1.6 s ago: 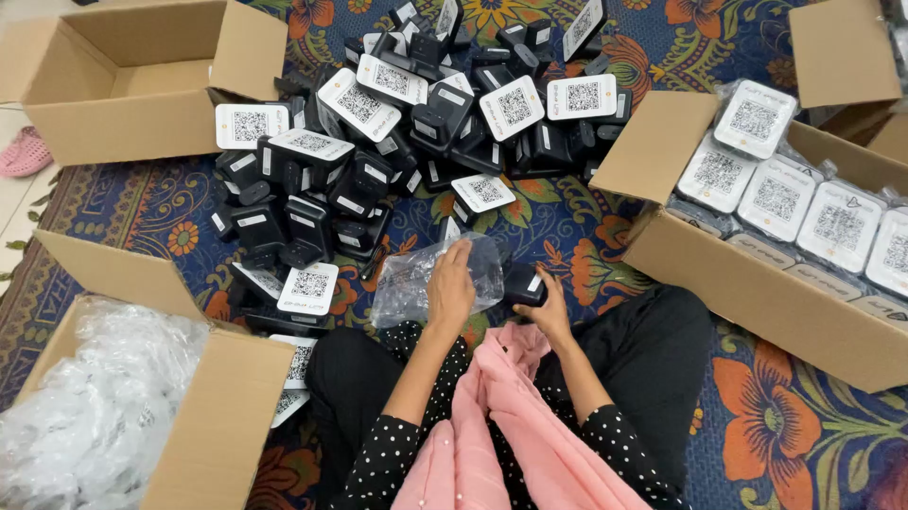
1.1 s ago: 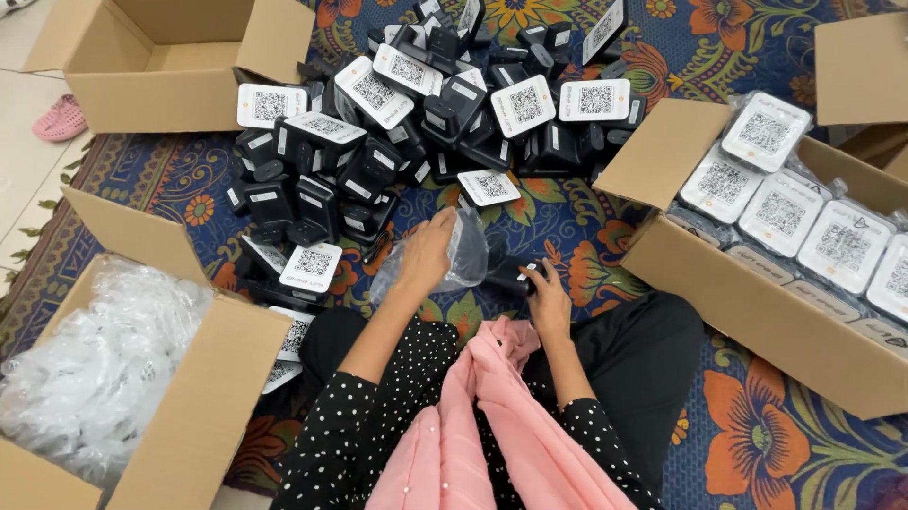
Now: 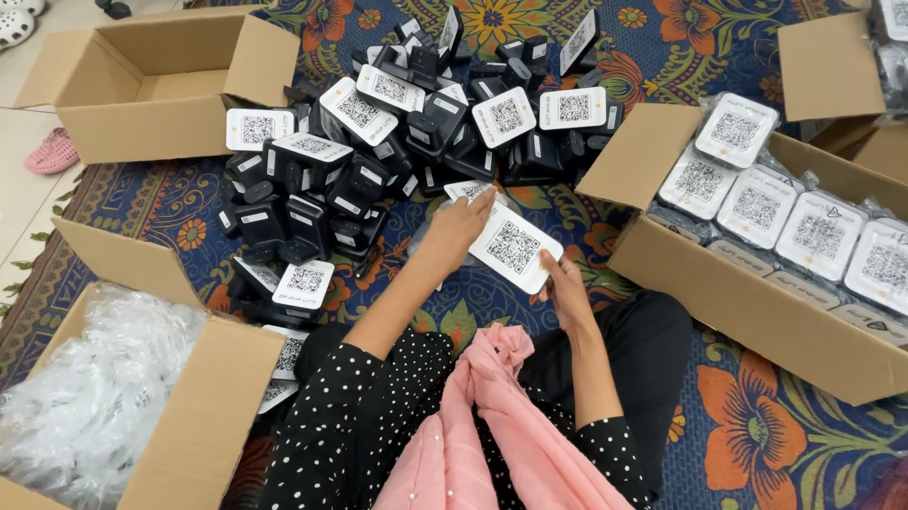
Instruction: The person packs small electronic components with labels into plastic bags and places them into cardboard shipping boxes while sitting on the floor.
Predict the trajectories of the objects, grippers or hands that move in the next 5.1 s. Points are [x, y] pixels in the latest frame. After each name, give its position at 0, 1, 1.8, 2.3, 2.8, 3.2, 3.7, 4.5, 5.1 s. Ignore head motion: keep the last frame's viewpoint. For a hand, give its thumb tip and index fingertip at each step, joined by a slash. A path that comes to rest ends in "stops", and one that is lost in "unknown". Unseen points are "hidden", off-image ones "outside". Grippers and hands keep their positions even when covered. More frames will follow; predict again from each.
black device with white QR code face: [514, 248] [505, 291] [495, 294] [499, 292] [498, 291] [503, 289] [500, 264] [727, 178] [778, 135]
clear plastic bag: [443, 238] [503, 266] [496, 268] [503, 264] [501, 275] [505, 281] [499, 268] [727, 178] [778, 136]
left hand: [461, 233]/[487, 198] [490, 261]/[485, 221] [464, 260]/[461, 261] [477, 259]/[460, 230] [496, 252]/[493, 245] [507, 251]/[502, 232] [489, 248]/[477, 243] [694, 221]/[674, 198] [719, 190]/[731, 164]
right hand: [544, 251]/[533, 258] [500, 257]/[501, 248] [535, 243]/[531, 238] [525, 252]/[551, 219] [503, 247]/[511, 230] [509, 255]/[515, 248] [527, 254]/[530, 254] [724, 204]/[766, 173] [758, 171]/[797, 148]

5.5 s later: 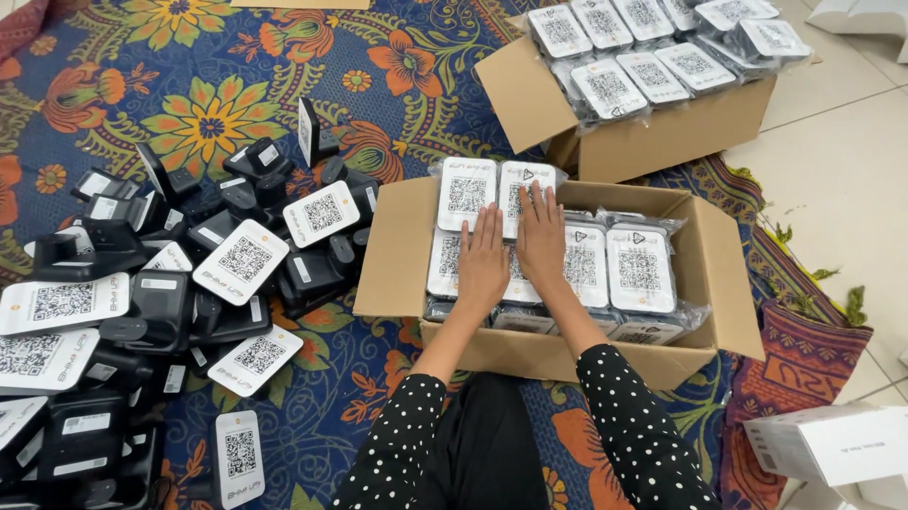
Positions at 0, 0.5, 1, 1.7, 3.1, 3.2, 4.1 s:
black device with white QR code face: [526, 193] [522, 221] [503, 279] stops
clear plastic bag: [526, 193] [522, 220] [503, 279] stops
clear plastic bag: hidden hidden hidden hidden outside outside [274, 484]
left hand: [507, 248]/[496, 212] [475, 285]/[477, 249] [259, 417]/[227, 393] outside outside outside [192, 484]/[196, 480]
right hand: [522, 217]/[523, 189] [477, 243]/[480, 215] [254, 414]/[251, 394] outside outside outside [318, 442]/[314, 436]

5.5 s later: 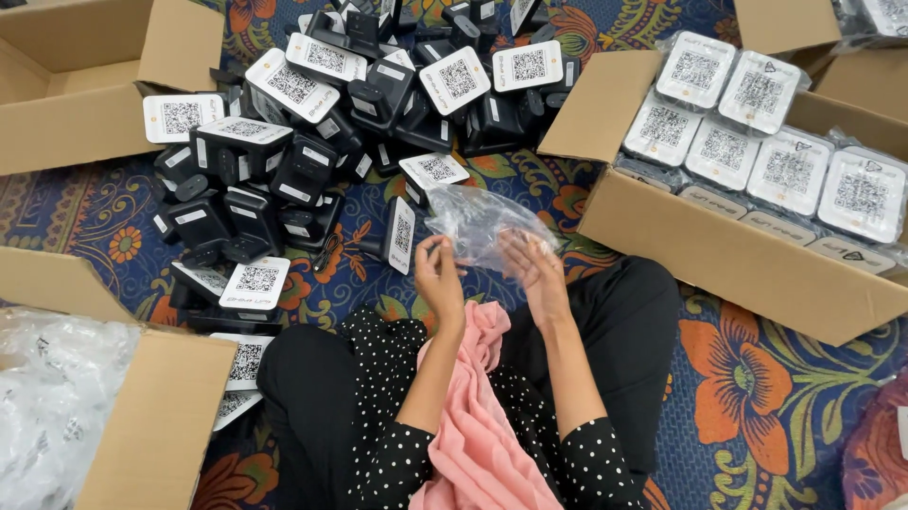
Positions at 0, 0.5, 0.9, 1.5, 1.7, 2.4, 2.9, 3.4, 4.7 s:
black device with white QR code face: [397, 235] [397, 235] [397, 235] [397, 235] [397, 235] [397, 235] [401, 241] [454, 254] [508, 228]
clear plastic bag: [485, 227] [489, 229] [508, 208] [512, 226] [501, 214] [407, 192] [318, 207] [381, 225] [450, 169]
left hand: [443, 241]/[443, 239] [420, 227]/[422, 225] [529, 264]/[509, 234] [532, 285]/[534, 248] [523, 266]/[530, 241] [371, 208]/[373, 170] [334, 234]/[337, 199] [385, 243]/[394, 199] [459, 207]/[493, 165]
right hand: [534, 244]/[520, 231] [547, 238]/[546, 213] [576, 241]/[570, 218] [583, 244]/[550, 218] [577, 240]/[537, 214] [514, 224]/[490, 225] [413, 225]/[391, 195] [479, 265]/[468, 245] [534, 245]/[532, 234]

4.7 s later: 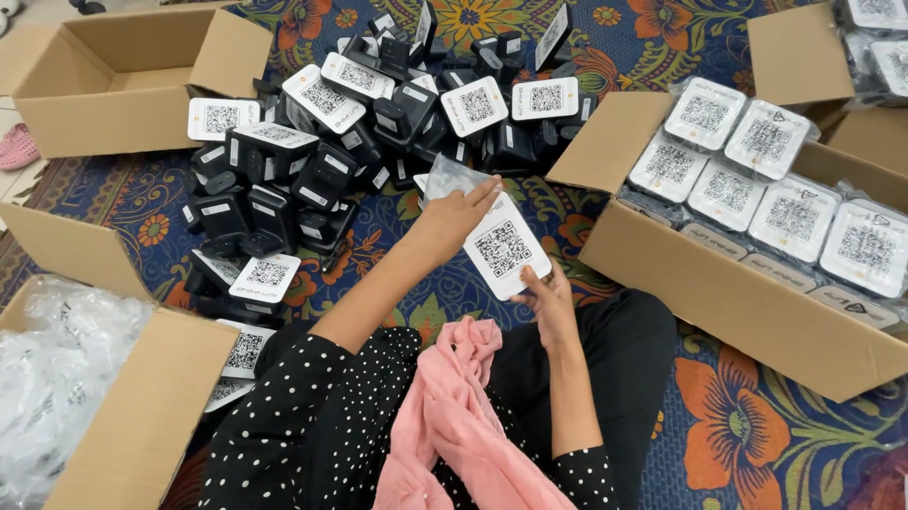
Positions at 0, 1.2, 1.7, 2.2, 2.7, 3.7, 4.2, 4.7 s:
black device with white QR code face: [504, 246] [469, 279] [474, 277] [473, 265] [471, 266] [486, 264] [556, 161] [784, 152]
clear plastic bag: [454, 187] [470, 259] [471, 249] [462, 236] [466, 251] [488, 258] [555, 164] [785, 151]
left hand: [460, 223]/[495, 187] [421, 248]/[428, 233] [426, 237]/[428, 234] [440, 239]/[405, 209] [446, 225]/[449, 228] [488, 244]/[488, 229] [516, 161]/[512, 161] [735, 195]/[718, 185]
right hand: [529, 266]/[528, 256] [504, 267]/[498, 263] [519, 230]/[515, 225] [505, 226]/[517, 200] [468, 223]/[463, 221] [495, 217]/[491, 229] [592, 171]/[588, 186] [784, 178]/[795, 167]

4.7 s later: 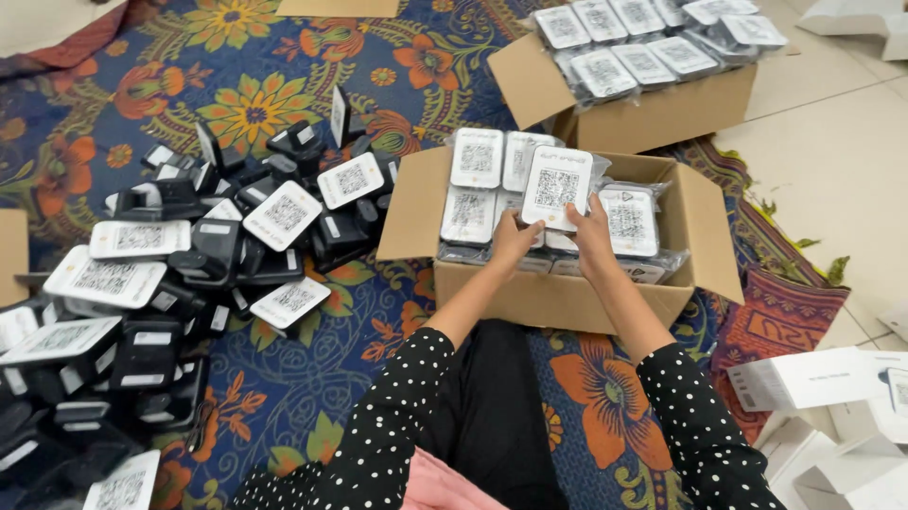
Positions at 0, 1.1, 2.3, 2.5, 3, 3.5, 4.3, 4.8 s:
black device with white QR code face: [556, 187] [587, 176] [490, 300] stops
clear plastic bag: [556, 187] [587, 176] [490, 300] stops
clear plastic bag: hidden hidden hidden hidden hidden hidden [224, 448] [324, 386]
left hand: [542, 222]/[527, 215] [555, 244]/[557, 212] [256, 400]/[228, 374] outside outside outside [256, 449]/[243, 418] [347, 469]/[301, 409]
right hand: [568, 204]/[574, 189] [564, 214]/[567, 189] [271, 371]/[280, 331] outside/[22, 500] outside outside [285, 410]/[286, 380] [368, 355]/[359, 343]

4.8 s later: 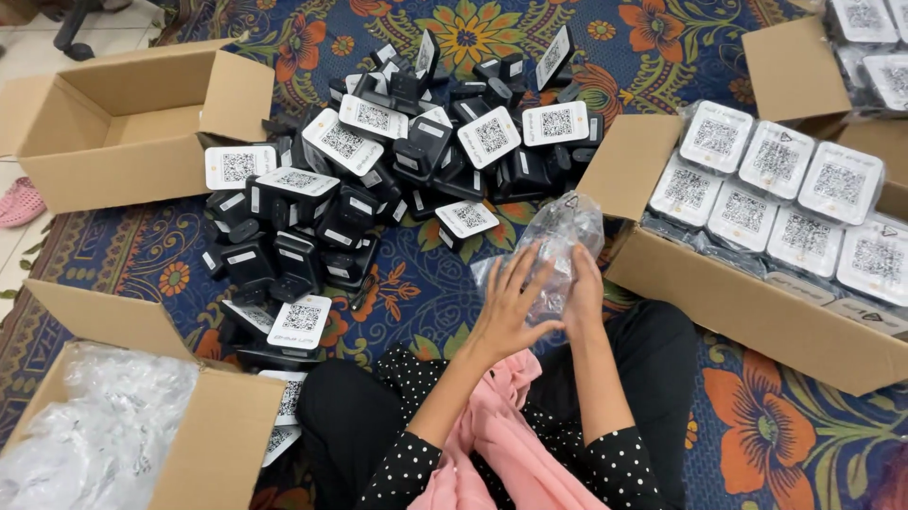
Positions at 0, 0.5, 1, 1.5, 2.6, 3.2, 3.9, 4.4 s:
clear plastic bag: [546, 258] [544, 254] [452, 278] [472, 251] [533, 273] [556, 314] [514, 273] [468, 277]
left hand: [561, 326]/[552, 259] [507, 292]/[515, 280] [482, 263]/[489, 255] [463, 253]/[461, 249] [578, 339]/[576, 331] [493, 240]/[490, 243] [466, 229]/[432, 209] [478, 290]/[483, 258]
right hand: [580, 249]/[569, 239] [585, 243]/[560, 230] [498, 271]/[489, 261] [518, 260]/[537, 247] [552, 230]/[505, 223] [548, 263]/[495, 242] [593, 257]/[549, 236] [505, 273]/[486, 260]

